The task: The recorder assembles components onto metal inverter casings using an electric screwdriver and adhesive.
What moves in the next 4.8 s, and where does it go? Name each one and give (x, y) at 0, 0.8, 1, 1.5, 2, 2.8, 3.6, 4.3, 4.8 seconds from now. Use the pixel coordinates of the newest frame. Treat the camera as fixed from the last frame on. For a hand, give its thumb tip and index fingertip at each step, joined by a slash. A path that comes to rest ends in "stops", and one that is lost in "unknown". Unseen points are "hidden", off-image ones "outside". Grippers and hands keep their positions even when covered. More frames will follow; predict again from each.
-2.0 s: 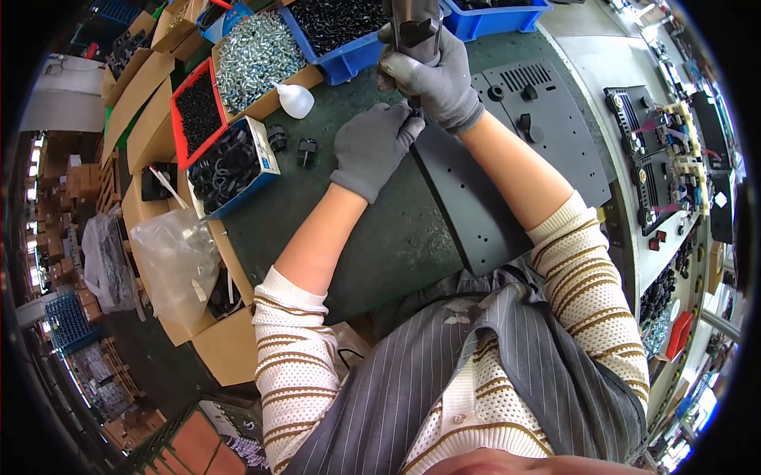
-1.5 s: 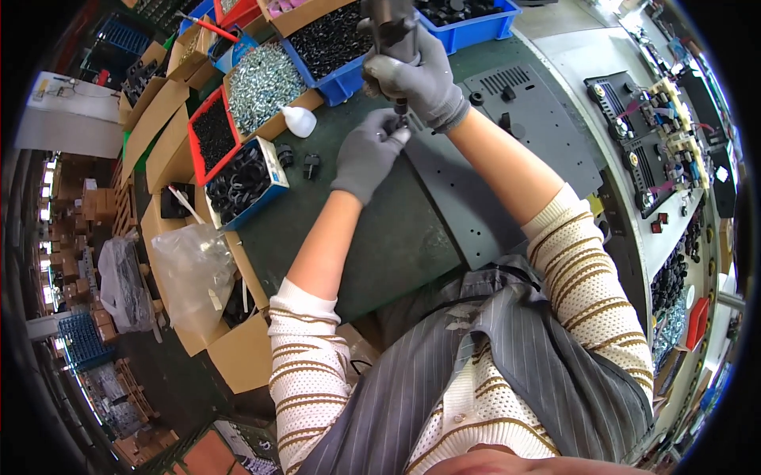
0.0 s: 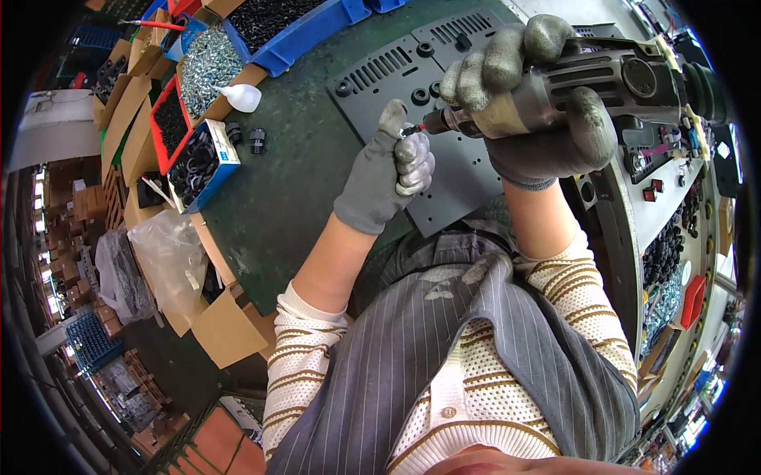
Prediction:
pneumatic screwdriver: (541, 101) (497, 9) outside outside outside (553, 91) (606, 77) (534, 11) outside
black rubber foot: (424, 50) (390, 40) (406, 55) (402, 45) (408, 50) stops
black rubber foot: (459, 71) (459, 71) (459, 71) (459, 71) (459, 71) (459, 71) (459, 71) (423, 59) (429, 45)
left hand: (385, 97)/(393, 157) (404, 49)/(390, 33) (416, 60)/(405, 44) (405, 47)/(391, 37) (366, 95)/(382, 83) (398, 109)/(422, 112) (444, 63)/(449, 75) (428, 63)/(414, 49) (435, 47)/(421, 40)
right hand: (605, 119)/(548, 42) outside outside outside outside (607, 97)/(562, 29) (652, 79)/(616, 40) outside outside

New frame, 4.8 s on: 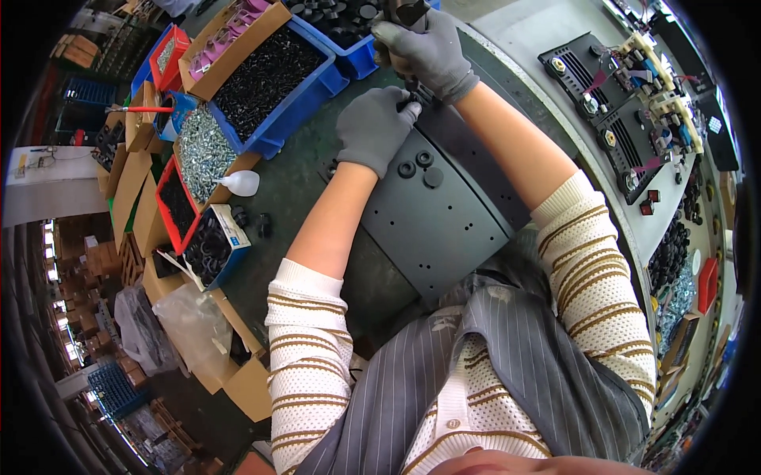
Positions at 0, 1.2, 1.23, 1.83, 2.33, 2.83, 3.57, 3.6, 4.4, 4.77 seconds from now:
pneumatic screwdriver: (407, 24) (559, 137) (561, 142) (587, 137) (581, 86) (524, 32) outside outside (598, 177) (625, 210)
black rubber foot: (449, 112) (449, 112) (449, 112) (449, 112) (431, 97) (453, 62) (467, 67) stops
left hand: (417, 106)/(402, 99) (399, 171)/(420, 159) (402, 170)/(423, 159) (456, 173)/(476, 162) (440, 102)/(429, 91) (455, 71)/(443, 59) (402, 58)/(405, 53) (391, 66)/(399, 60) (431, 184)/(454, 180) (449, 189)/(472, 186)
right hand: (377, 29)/(379, 28) (562, 146)/(533, 89) (569, 150)/(541, 91) (627, 126)/(592, 92) (617, 72)/(586, 51) outside outside outside (614, 181)/(585, 121) (646, 219)/(644, 157)

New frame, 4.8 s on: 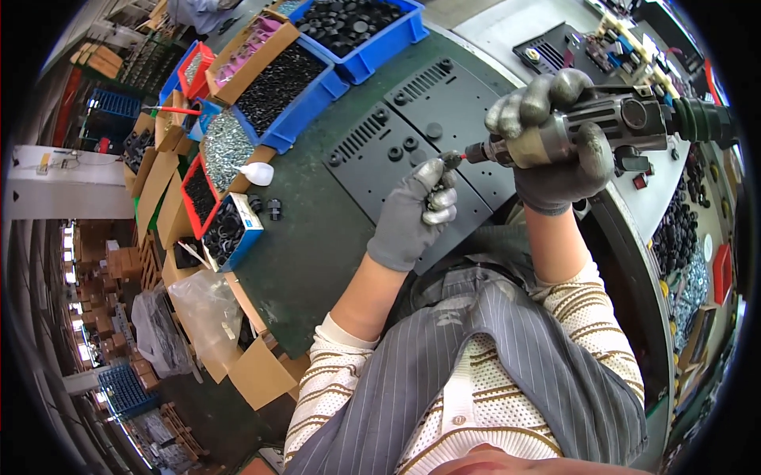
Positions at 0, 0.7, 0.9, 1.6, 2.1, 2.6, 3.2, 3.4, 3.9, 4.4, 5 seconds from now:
pneumatic screwdriver: (565, 134) (582, 139) (579, 128) (623, 136) (587, 119) (570, 106) (569, 127) (556, 143) (533, 171) (590, 158) (571, 152)
black rubber foot: (434, 131) (434, 131) (434, 131) (488, 142) (535, 153) stops
black rubber foot: (419, 158) (419, 158) (419, 158) (419, 158) (419, 158) (419, 158) (419, 158) (419, 158) (419, 158) (433, 153) (486, 194)
left hand: (427, 163)/(449, 160) (457, 167)/(477, 170) (463, 169)/(471, 164) (491, 142)/(482, 124) (539, 162)/(531, 145) (527, 133)/(516, 120) (418, 158)/(438, 148) (427, 171)/(454, 175) (435, 181)/(462, 207) (446, 163)/(445, 153) (492, 202)/(487, 178)
right hand: (590, 139)/(570, 82) (632, 134)/(596, 90) (621, 115)/(586, 89) (660, 120)/(636, 96) (585, 87)/(585, 72) (549, 96)/(549, 71) (593, 102)/(572, 66) (608, 128)/(574, 73) (577, 180)/(529, 122) (628, 157)/(589, 112) (590, 143)/(574, 107)

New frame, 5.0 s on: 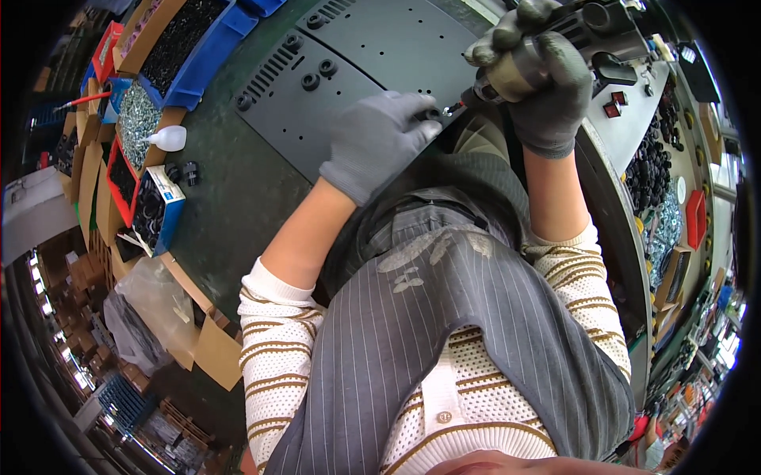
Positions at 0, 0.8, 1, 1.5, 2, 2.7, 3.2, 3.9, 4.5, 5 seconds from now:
pneumatic screwdriver: (537, 59) (462, 9) (507, 23) (407, 74) (435, 80) (487, 61) (501, 67) (433, 92) (434, 83) (425, 75)
black rubber foot: (426, 115) (440, 91) (432, 114) stops
black rubber foot: (327, 68) (327, 68) (327, 68) (327, 68) (327, 68) (327, 68) (317, 73) (407, 140) stops
left hand: (435, 125)/(427, 98) (428, 89)/(416, 75) (346, 74)/(357, 64) (319, 108)/(342, 93) (331, 110)/(358, 96) (361, 108)/(397, 97) (332, 71)/(314, 54) (422, 141)/(406, 124) (318, 86)/(340, 79) (315, 106)/(341, 100)
right hand: (564, 50)/(540, 6) (465, 33)/(432, 3) (517, 9)/outside (526, 21)/outside (550, 53)/outside (556, 17)/outside (577, 20)/outside (429, 78)/(418, 38) (427, 58)/(399, 12) (525, 18)/outside

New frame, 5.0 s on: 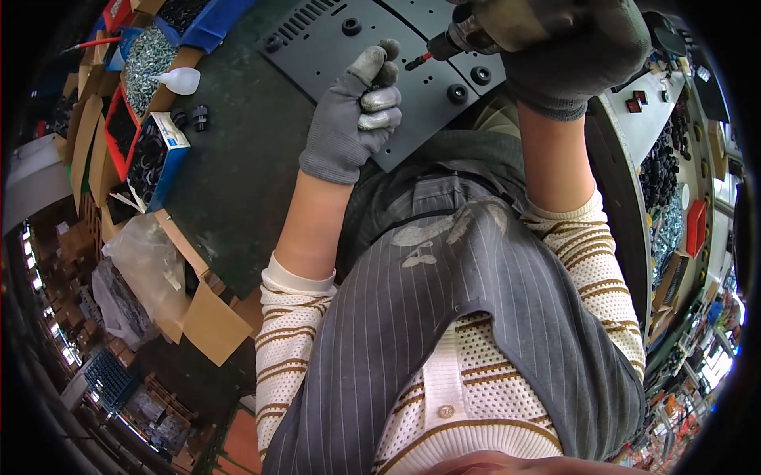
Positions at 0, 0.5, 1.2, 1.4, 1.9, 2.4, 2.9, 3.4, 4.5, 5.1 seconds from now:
pneumatic screwdriver: (523, 19) (533, 30) (551, 26) (562, 24) (510, 73) (407, 60) (372, 66) (410, 115) (367, 108) (361, 107)
black rubber foot: (351, 26) (351, 26) (351, 26) (351, 26) (354, 145) (385, 159) (384, 156) hidden (392, 154) (392, 154)
left hand: (361, 48)/(390, 47) (366, 54)/(401, 70) (393, 62)/(421, 78) (374, 34)/(368, 32) (371, 148)/(356, 126) (405, 159)/(386, 146) (405, 159)/(380, 154) (366, 121)/(340, 73) (94, 64)/(104, 58) (135, 134)/(131, 134)
right hand: outside (617, 37)/outside (617, 14)/outside (614, 6)/outside (575, 50)/(505, 2) (348, 133)/(331, 84) (342, 140)/(321, 101) (363, 133)/(309, 76) (364, 144)/(365, 124) (371, 142)/(369, 122)

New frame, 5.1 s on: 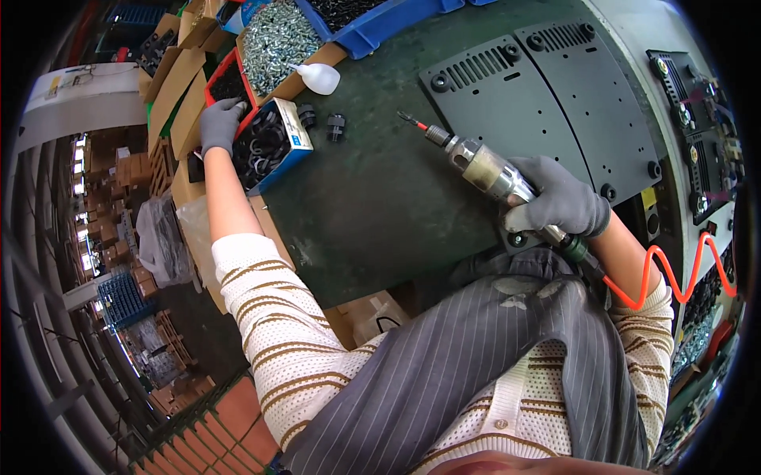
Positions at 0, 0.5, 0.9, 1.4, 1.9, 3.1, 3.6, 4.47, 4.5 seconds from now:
pneumatic screwdriver: (505, 184) (511, 184) (543, 208) (589, 282) (606, 283) (605, 269) (610, 267) (559, 267) (559, 267)
left hand: (243, 103)/(238, 101) (193, 102)/(199, 91) (364, 148)/(395, 142) (525, 171)/(554, 174) (591, 195)/(601, 205) (505, 128)/(521, 111) (522, 126)/(535, 122) (492, 169)/(499, 178) (489, 166)/(497, 175)
right hand: (507, 222)/(505, 197) (515, 222)/(504, 191) (556, 265)/(521, 207) (577, 327)/(572, 264) (605, 322)/(587, 264) (596, 300)/(597, 259) (601, 299)/(603, 256) (558, 309)/(539, 258) (555, 307)/(537, 256)

